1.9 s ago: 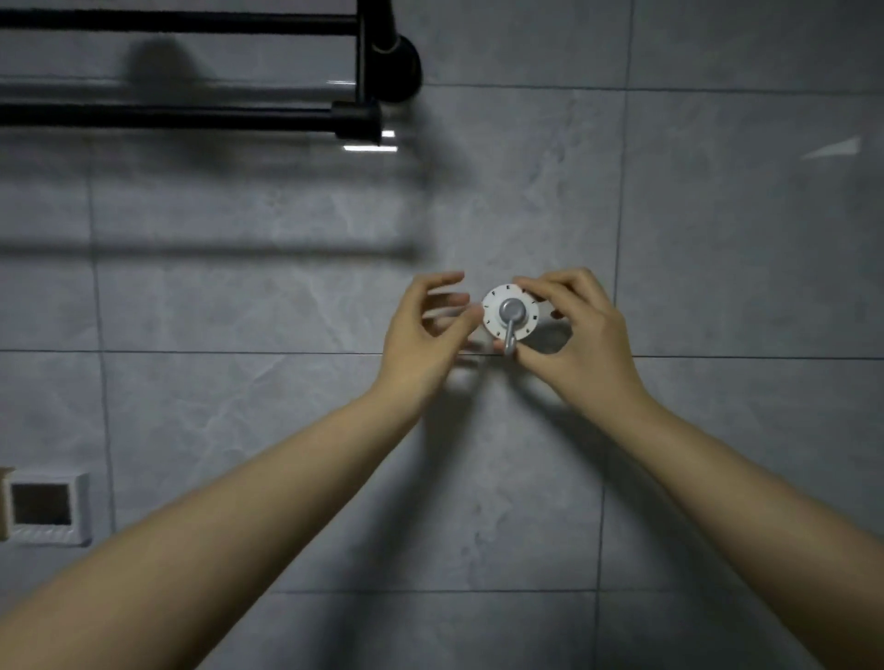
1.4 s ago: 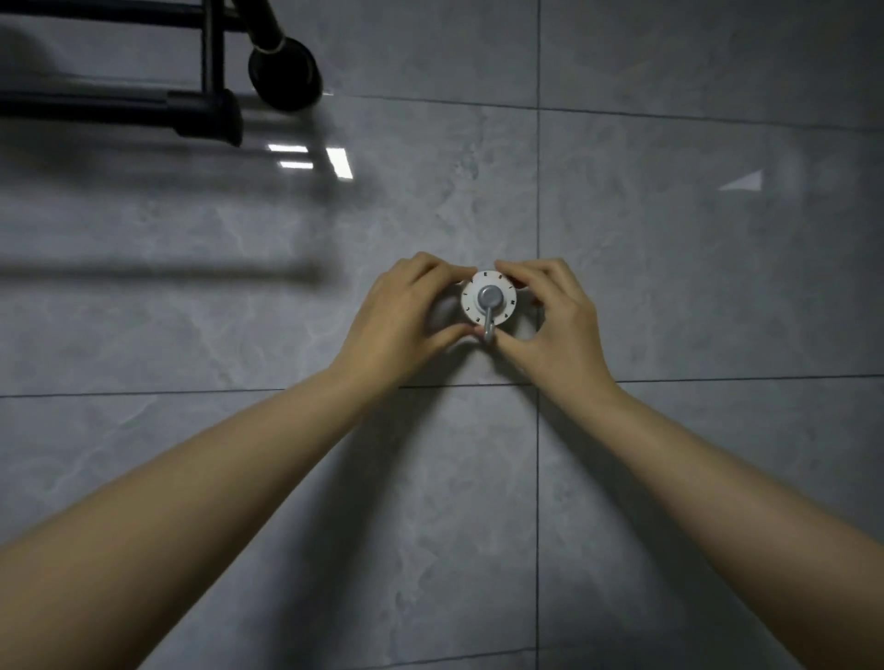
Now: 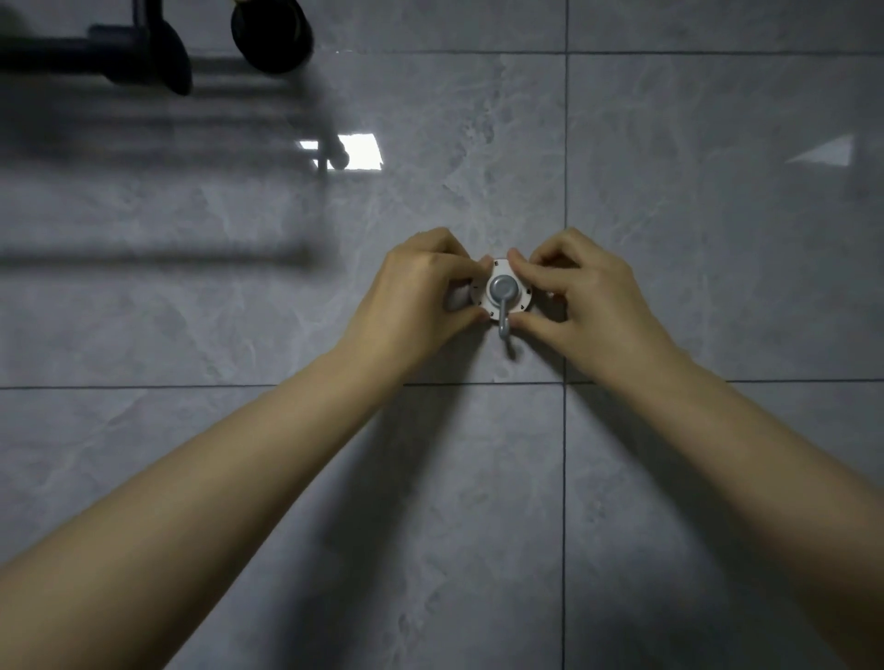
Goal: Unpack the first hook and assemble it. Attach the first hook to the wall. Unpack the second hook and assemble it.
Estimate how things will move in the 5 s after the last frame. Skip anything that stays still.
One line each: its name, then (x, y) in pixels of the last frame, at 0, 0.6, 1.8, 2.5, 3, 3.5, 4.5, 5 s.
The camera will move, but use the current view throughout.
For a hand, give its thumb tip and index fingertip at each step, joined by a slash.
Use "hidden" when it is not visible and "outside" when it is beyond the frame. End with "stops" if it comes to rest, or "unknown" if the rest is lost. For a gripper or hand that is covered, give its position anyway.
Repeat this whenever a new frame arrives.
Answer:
right hand: (507, 311)/(506, 257) (513, 302)/(521, 275) unknown

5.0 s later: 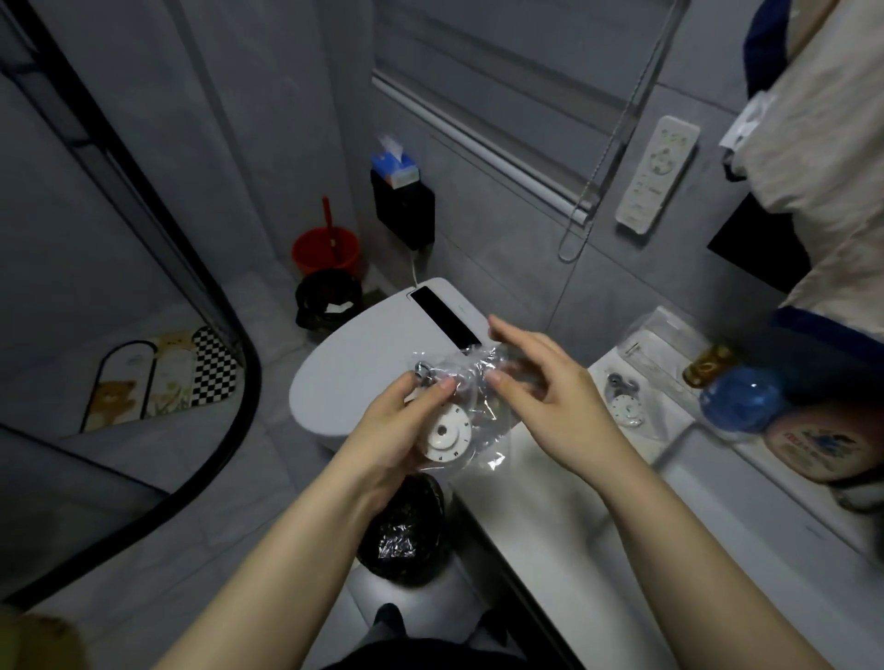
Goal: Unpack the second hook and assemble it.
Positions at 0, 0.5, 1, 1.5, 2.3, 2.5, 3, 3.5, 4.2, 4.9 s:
white round hook base: (443, 431) (420, 432) (419, 408) (411, 392) (437, 413) (449, 417) (441, 420) (449, 412) (461, 410) (480, 391)
grey metal hook prong: (434, 377) (416, 369) (413, 352) (391, 342) (429, 366) (438, 368) (446, 368) (460, 367) (532, 399) (554, 392)
clear plastic bag: (467, 407) (446, 403) (455, 383) (446, 361) (455, 385) (459, 389) (462, 390) (462, 385) (477, 377) (468, 385)
left hand: (457, 380)/(465, 380) (434, 374)/(441, 371) (428, 351)/(447, 355) (407, 334)/(423, 336) (413, 369)/(450, 361) (424, 371)/(450, 369) (425, 370)/(447, 365) (447, 403)/(453, 353) (452, 372)/(463, 361) (438, 365)/(447, 359)
right hand: (489, 373)/(487, 319) (481, 349)/(474, 338) (509, 313)/(506, 311) (531, 335)/(550, 280) (480, 371)/(465, 353) (465, 390)/(452, 351) (487, 367)/(487, 362) (487, 393)/(489, 394) (478, 411)/(484, 404) (505, 390)/(499, 380)

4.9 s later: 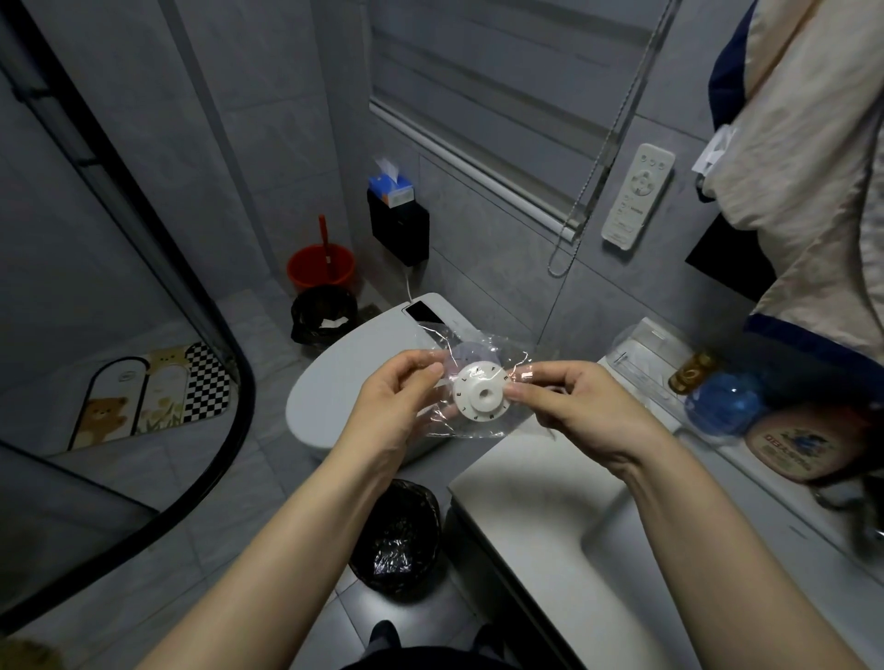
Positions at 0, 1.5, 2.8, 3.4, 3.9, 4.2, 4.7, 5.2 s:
white round hook base: (482, 391) (639, 475) (537, 367) (519, 363) (521, 339) stops
grey metal hook prong: (550, 391) hidden hidden (569, 356) (577, 343) (568, 336) (569, 333) (548, 329)
clear plastic bag: (472, 384) (550, 472) (539, 459) stops
left hand: (443, 368)/(452, 362) (523, 463)/(524, 465) (521, 360)/(537, 347) (507, 353)/(524, 356) (507, 339)/(537, 335) (510, 322)/(526, 324) (518, 325)/(525, 302) (524, 336)/(524, 297)
right hand: (505, 390)/(499, 381) (657, 484)/(655, 477) (559, 371)/(555, 367) (577, 358)/(569, 349) (585, 340)/(573, 336) (577, 331)/(569, 304) (559, 338)/(562, 313) (546, 347)/(548, 313)

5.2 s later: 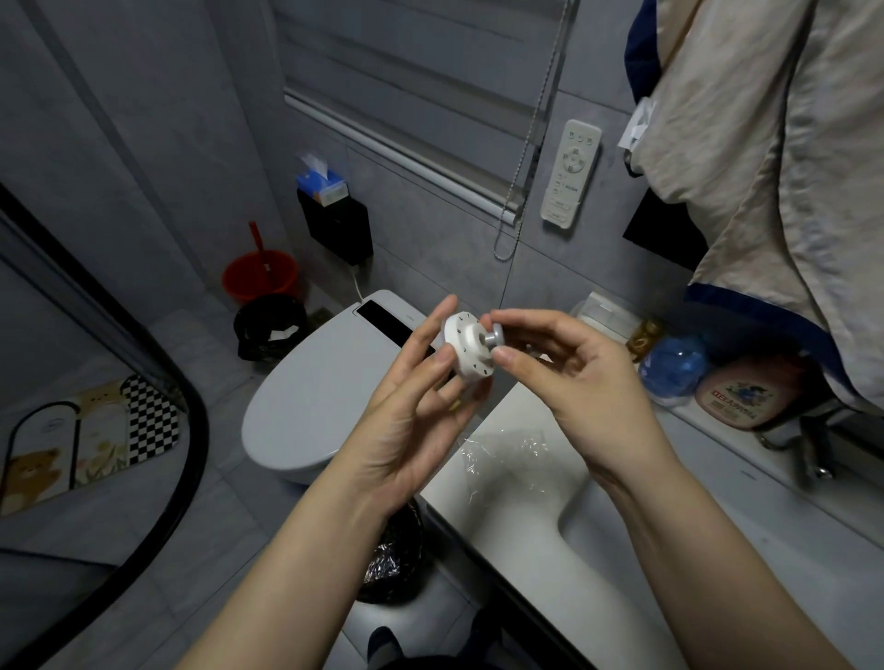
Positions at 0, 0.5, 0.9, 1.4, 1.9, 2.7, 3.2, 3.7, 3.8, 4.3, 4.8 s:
white round hook base: (467, 345) (484, 350) (474, 352) (482, 373) (501, 395) (473, 366) (488, 384) (486, 374) (499, 385) (463, 361) (493, 387)
grey metal hook prong: (495, 336) (519, 373) (502, 365) (500, 378) (522, 392) (496, 374) (512, 378) (511, 370) (517, 369) (489, 375) (512, 383)
left hand: (470, 349)/(466, 303) (491, 376)/(474, 319) (483, 366)/(472, 320) (484, 384)/(485, 346) (499, 407)/(507, 366) (480, 378)/(471, 336) (495, 396)/(488, 354) (492, 390)/(486, 348) (506, 401)/(499, 357) (480, 376)/(459, 331) (499, 407)/(490, 361)
right hand: (495, 355)/(492, 319) (505, 345)/(506, 337) (507, 403)/(493, 349) (504, 353)/(496, 373) (523, 363)/(521, 362) (517, 373)/(504, 368) (518, 360)/(516, 359) (515, 353)/(508, 343) (520, 334)/(518, 328) (512, 384)/(503, 368) (517, 357)/(517, 360)

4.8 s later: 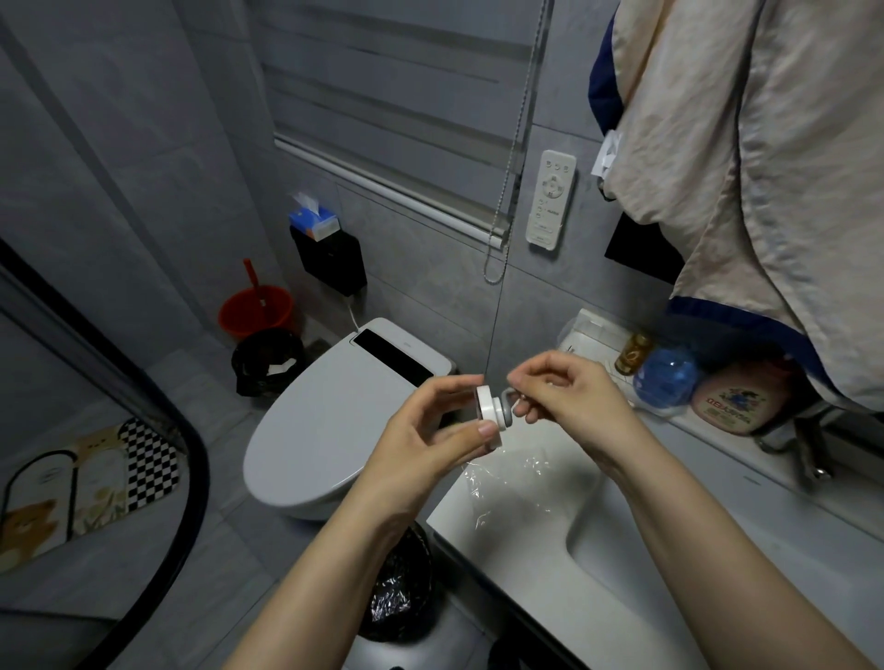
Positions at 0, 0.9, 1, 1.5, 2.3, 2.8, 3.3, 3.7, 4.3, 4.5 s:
white round hook base: (489, 410) (497, 396) (482, 386) (510, 413) (492, 416) (474, 405) (459, 380) (475, 376) (474, 376) (482, 381)
grey metal hook prong: (508, 405) (515, 397) (501, 390) (523, 404) (506, 400) (485, 415) (483, 422) (459, 385) (459, 383) (466, 387)
left hand: (496, 429)/(485, 385) (501, 417)/(493, 370) (489, 406)/(475, 359) (513, 436)/(505, 384) (497, 431)/(490, 395) (474, 416)/(465, 380) (470, 392)/(451, 367) (490, 414)/(474, 357) (490, 408)/(472, 349) (494, 415)/(480, 355)
right hand: (511, 379)/(511, 382) (515, 370)/(511, 366) (512, 383)/(507, 384) (513, 369)/(510, 360) (505, 355)/(494, 378) (492, 406)/(490, 404) (504, 392)/(503, 395) (492, 390)/(484, 368) (521, 365)/(513, 368) (530, 360)/(524, 365)

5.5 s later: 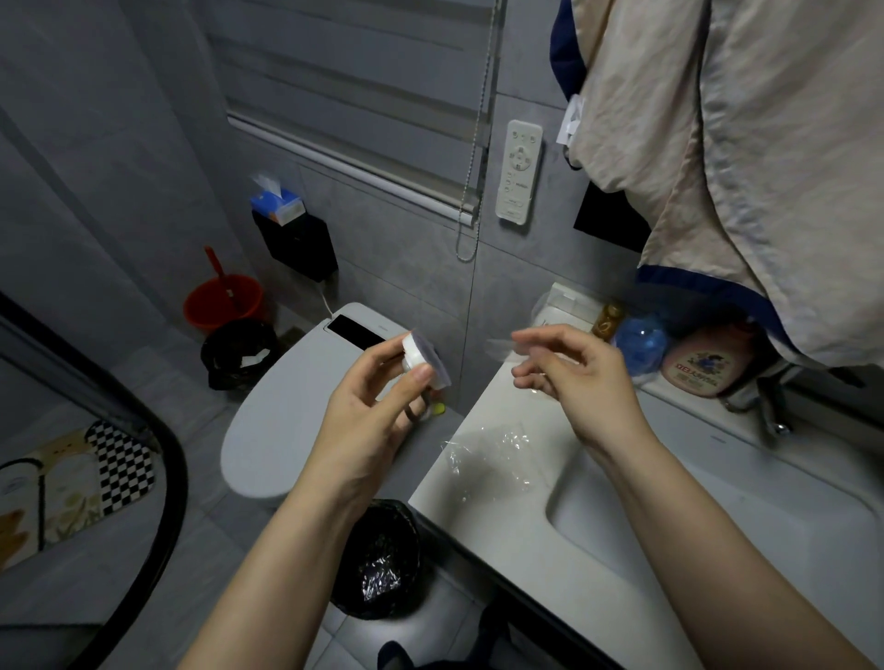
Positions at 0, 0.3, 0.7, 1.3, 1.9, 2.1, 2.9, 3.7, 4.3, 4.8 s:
white round hook base: (421, 359) (422, 392) (431, 430) (448, 442) (447, 442) (445, 443) (450, 420) (340, 398) (268, 408) (241, 410)
grey metal hook prong: (418, 406) (423, 434) (434, 454) (451, 461) (447, 461) (445, 463) (436, 454) (343, 445) (262, 460) (238, 461)
clear plastic bag: (490, 461) (490, 461) (490, 461) (490, 461) (490, 461) (486, 466) (483, 427) (394, 409) (345, 434) (310, 429)
clear backing film: (503, 348) (533, 370) (532, 438) (532, 443) hidden hidden hidden hidden hidden hidden
left hand: (429, 372)/(430, 348) (430, 397)/(425, 381) (434, 419)/(441, 426) (450, 429)/(452, 441) (447, 430)/(451, 443) (446, 432)/(451, 445) (453, 426)/(448, 408) (343, 406)/(353, 391) (272, 419)/(285, 400) (242, 421)/(243, 392)
right hand: (536, 352)/(520, 337) (560, 379)/(540, 370) (547, 433)/(543, 424) (543, 456)/(533, 440) (509, 438)/(501, 449) (500, 419)/(490, 448) (480, 412)/(461, 413) (426, 382)/(410, 363) (391, 396)/(340, 413) (323, 385)/(320, 392)

